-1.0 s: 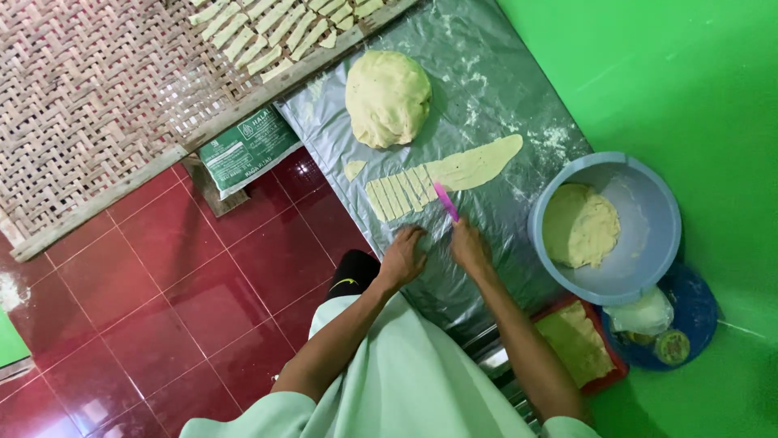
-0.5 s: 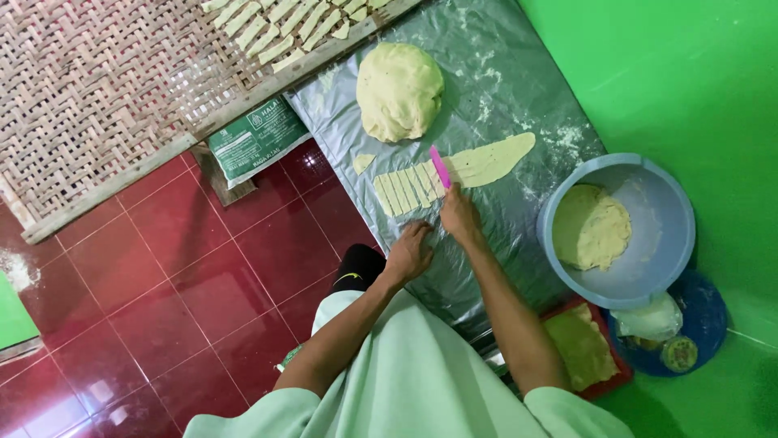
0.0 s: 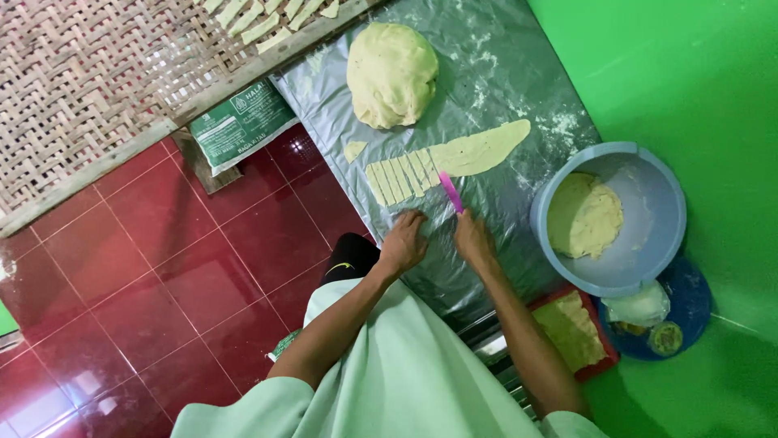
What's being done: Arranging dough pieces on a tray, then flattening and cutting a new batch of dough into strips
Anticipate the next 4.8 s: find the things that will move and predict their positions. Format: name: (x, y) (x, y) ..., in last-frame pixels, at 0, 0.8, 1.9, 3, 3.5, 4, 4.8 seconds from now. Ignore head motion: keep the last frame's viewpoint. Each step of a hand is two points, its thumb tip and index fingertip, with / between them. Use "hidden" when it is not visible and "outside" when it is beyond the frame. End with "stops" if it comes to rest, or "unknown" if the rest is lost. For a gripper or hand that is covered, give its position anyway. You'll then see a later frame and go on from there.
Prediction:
pink plastic knife: (452, 193) (450, 162) (447, 157) (454, 172) (455, 185) (451, 166) (446, 153)
left hand: (423, 243)/(427, 221) (426, 228)/(428, 216) (440, 189)/(442, 158) (429, 245)/(434, 227) (430, 253)/(434, 228) (430, 256)/(435, 228) (428, 260)/(433, 231)
right hand: (458, 219)/(463, 220) (454, 186)/(458, 191) (451, 179)/(455, 180) (457, 194)/(461, 198) (456, 212)/(459, 216) (454, 193)/(454, 191) (449, 179)/(452, 181)

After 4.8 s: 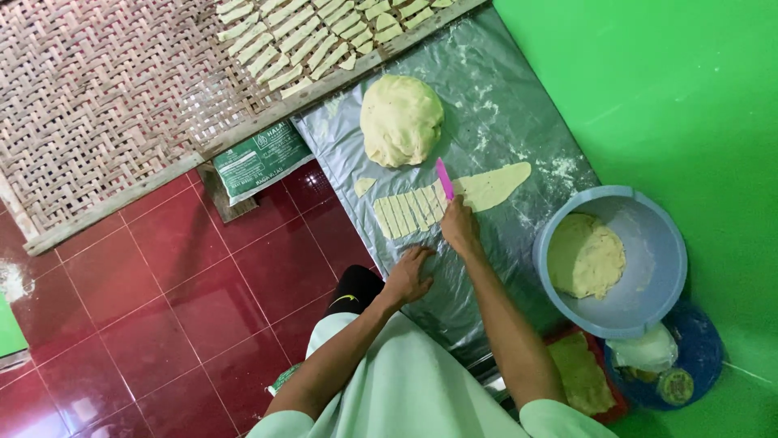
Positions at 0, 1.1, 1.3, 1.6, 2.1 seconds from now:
pink plastic knife: (446, 181) (462, 198) stops
right hand: (450, 205)/(452, 207) (465, 220)/(466, 224) stops

